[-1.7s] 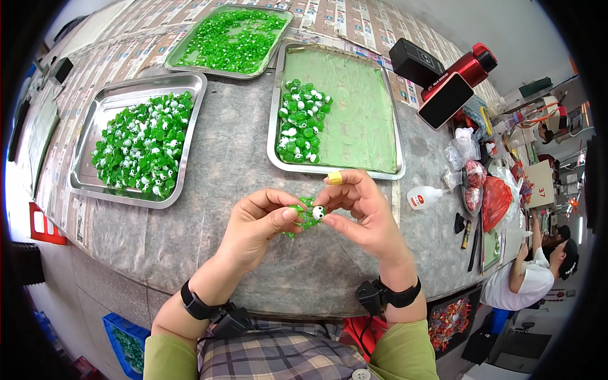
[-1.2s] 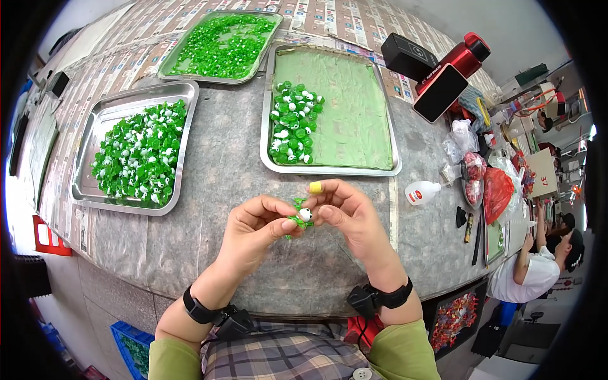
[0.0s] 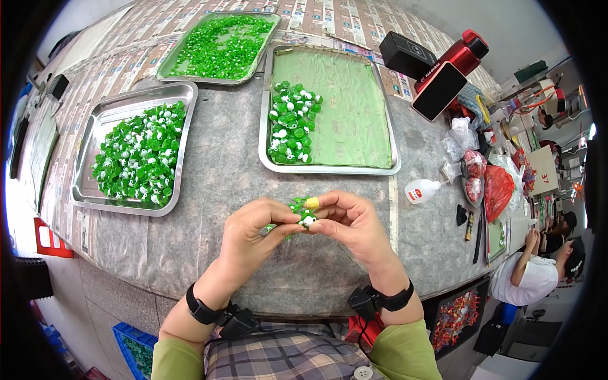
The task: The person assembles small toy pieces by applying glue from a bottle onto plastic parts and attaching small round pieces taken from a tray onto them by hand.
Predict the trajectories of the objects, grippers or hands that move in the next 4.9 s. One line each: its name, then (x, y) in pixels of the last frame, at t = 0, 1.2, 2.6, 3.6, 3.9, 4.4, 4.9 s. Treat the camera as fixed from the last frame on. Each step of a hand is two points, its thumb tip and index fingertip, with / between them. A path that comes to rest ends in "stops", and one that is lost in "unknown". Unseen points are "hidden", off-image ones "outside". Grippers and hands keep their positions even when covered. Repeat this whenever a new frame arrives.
white plastic glue bottle: (421, 191) (421, 191) (426, 177) (371, 217) (377, 214) (385, 217) (374, 216)
round green and white panda piece: (308, 220) (171, 150) hidden hidden hidden hidden hidden
small green plastic sprig: (301, 221) (169, 159) hidden hidden hidden hidden hidden
left hand: (296, 227)/(293, 220) (171, 169)/(186, 158) (275, 205)/(279, 198) (281, 211)/(284, 207) (279, 210)/(284, 209) (282, 210)/(283, 203) (281, 208)/(280, 199)
right hand: (315, 225)/(309, 209) (335, 204)/(337, 198) (417, 180)/(422, 166) (353, 233)/(382, 204) (361, 229)/(390, 199) (371, 231)/(398, 201) (371, 226)/(394, 198)

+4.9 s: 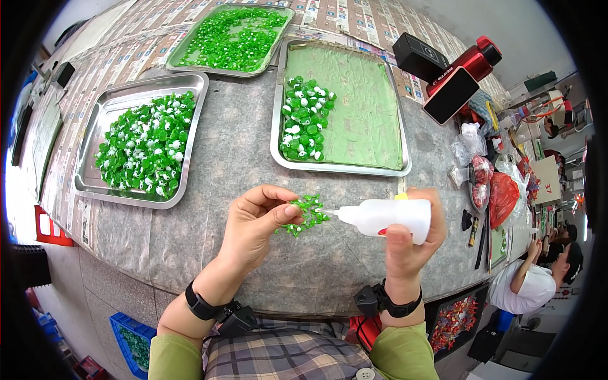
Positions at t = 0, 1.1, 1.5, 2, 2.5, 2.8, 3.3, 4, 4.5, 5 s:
white plastic glue bottle: (389, 218) (431, 193) stops
small green plastic sprig: (301, 205) (292, 192) (303, 208) (305, 210) (309, 217) (305, 208) (306, 214) (311, 221) hidden hidden
round green and white panda piece: hidden hidden (326, 188) (315, 207) (317, 211) (325, 208) (315, 213) (317, 219) hidden hidden
left hand: (292, 206)/(291, 196) (282, 194)/(285, 187) (295, 208)/(299, 201) (297, 211)/(300, 203) (302, 219)/(305, 210) (299, 213)/(300, 204) (302, 216)/(300, 209) (305, 225)/(303, 220) (197, 159)/(219, 144) (299, 207)/(309, 202)
right hand: (387, 229)/(409, 202) (330, 155)/(341, 141) (334, 190)/(332, 159) (324, 209)/(316, 194) (326, 217)/(318, 204) (329, 217)/(326, 201) (324, 219)/(321, 206) (324, 220)/(313, 207) (336, 218)/(342, 209) (334, 223)/(341, 214)

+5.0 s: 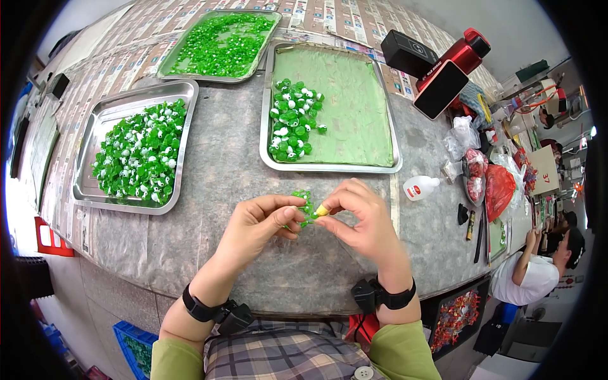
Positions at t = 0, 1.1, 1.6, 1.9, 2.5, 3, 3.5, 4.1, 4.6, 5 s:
white plastic glue bottle: (419, 187) (429, 178) (390, 217) (370, 220) (375, 214) (378, 217) (384, 214) (426, 189) stops
small green plastic sprig: (313, 216) (295, 203) (291, 208) (290, 209) (291, 207) (291, 206) (290, 205) (286, 200) (288, 199) (291, 208)
round green and white panda piece: (321, 128) (321, 128) (321, 128) (321, 128) (321, 128) (321, 128) (321, 128) (321, 128) (328, 126) (312, 200)
left hand: (289, 207)/(299, 202) (285, 206)/(294, 193) (281, 206)/(283, 203) (281, 208)/(286, 204) (280, 206)/(287, 206) (282, 208)/(285, 199) (281, 206)/(283, 196) (278, 203)/(280, 194) (278, 200)/(282, 193) (282, 209)/(288, 201)
right hand: (325, 222)/(332, 212) (419, 180)/(424, 167) (377, 239)/(406, 198) (351, 241)/(387, 204) (359, 230)/(389, 203) (369, 232)/(395, 204) (372, 229)/(398, 201) (432, 186)/(445, 174) (327, 134)/(335, 123) (317, 210)/(316, 193)

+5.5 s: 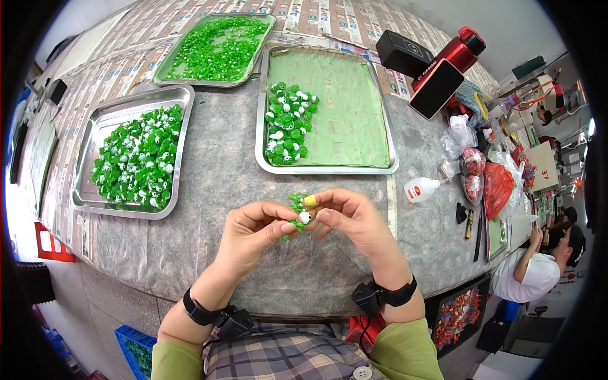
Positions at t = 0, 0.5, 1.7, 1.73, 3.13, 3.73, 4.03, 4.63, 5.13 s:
white plastic glue bottle: (420, 189) (420, 189) (420, 189) (420, 189) (418, 181) (366, 222) (360, 222) (376, 219) (362, 219)
small green plastic sprig: (295, 224) (293, 212) (163, 163) (163, 163) hidden hidden hidden hidden hidden
round green and white panda piece: (305, 218) (304, 214) (164, 155) (164, 155) hidden hidden hidden hidden hidden
left hand: (291, 225)/(292, 218) (285, 214)/(287, 207) (172, 170)/(186, 156) (171, 169)/(185, 153) (277, 212)/(282, 204) (277, 212)/(280, 208) (278, 212)/(281, 210) (279, 210)/(282, 208) (279, 213)/(278, 202)
right hand: (318, 217)/(310, 205) (312, 221)/(312, 206) (323, 211)/(324, 203) (321, 217)/(323, 209) (409, 193)/(415, 169) (347, 245)/(383, 207) (343, 243)/(380, 207) (361, 235)/(391, 203) (353, 235)/(380, 205)

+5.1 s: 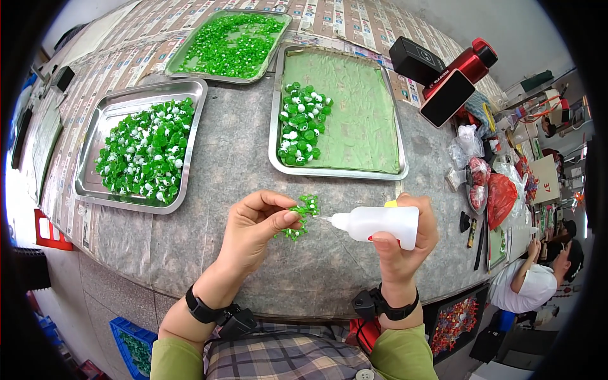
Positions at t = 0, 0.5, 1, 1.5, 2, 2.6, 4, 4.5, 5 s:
white plastic glue bottle: (378, 224) (438, 188) (436, 194) (432, 201) stops
small green plastic sprig: (299, 211) (293, 205) (288, 203) (292, 201) (304, 217) (305, 214) (241, 183) hidden hidden
round green and white panda piece: hidden hidden hidden hidden (316, 215) (319, 216) (239, 176) hidden hidden
left hand: (291, 214)/(290, 203) (286, 207)/(286, 200) (280, 205)/(281, 198) (282, 203)/(285, 196) (297, 218)/(301, 210) (299, 217)/(299, 210) (228, 189)/(231, 179) (216, 171)/(238, 163) (304, 217)/(316, 212)
right hand: (367, 239)/(393, 210) (434, 191)/(441, 178) (389, 178)/(399, 164) (321, 160)/(326, 148) (323, 224)/(321, 205) (326, 222)/(325, 204) (337, 201)/(332, 194) (322, 216)/(326, 210) (324, 228)/(329, 218)

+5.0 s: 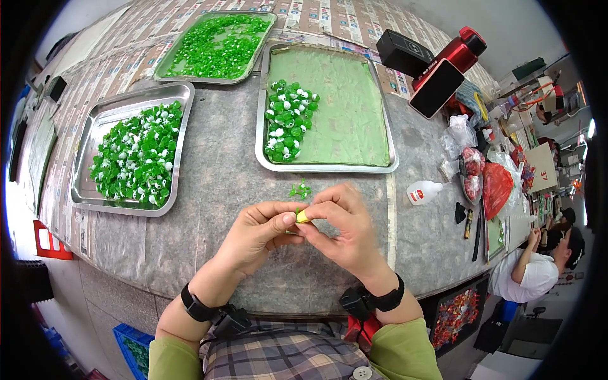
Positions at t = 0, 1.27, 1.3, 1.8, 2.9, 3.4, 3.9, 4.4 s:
white plastic glue bottle: (423, 193) (365, 217) (363, 217) (360, 216) (366, 215) (424, 185) (419, 187) (419, 187)
small green plastic sprig: hidden (282, 206) (282, 206) (283, 207) (280, 203) (271, 193) (268, 190) (278, 202)
left hand: (290, 213)/(303, 207) (272, 205)/(273, 202) (272, 205)/(273, 202) (272, 205)/(276, 205) (270, 204)/(273, 195) (262, 197)/(265, 189) (259, 194)/(262, 187) (268, 203)/(272, 198)
right hand: (310, 222)/(314, 213) (348, 238)/(383, 202) (344, 239)/(379, 203) (336, 234)/(371, 202) (351, 230)/(380, 201) (421, 185)/(429, 171) (313, 155)/(313, 145) (312, 178)/(308, 162)

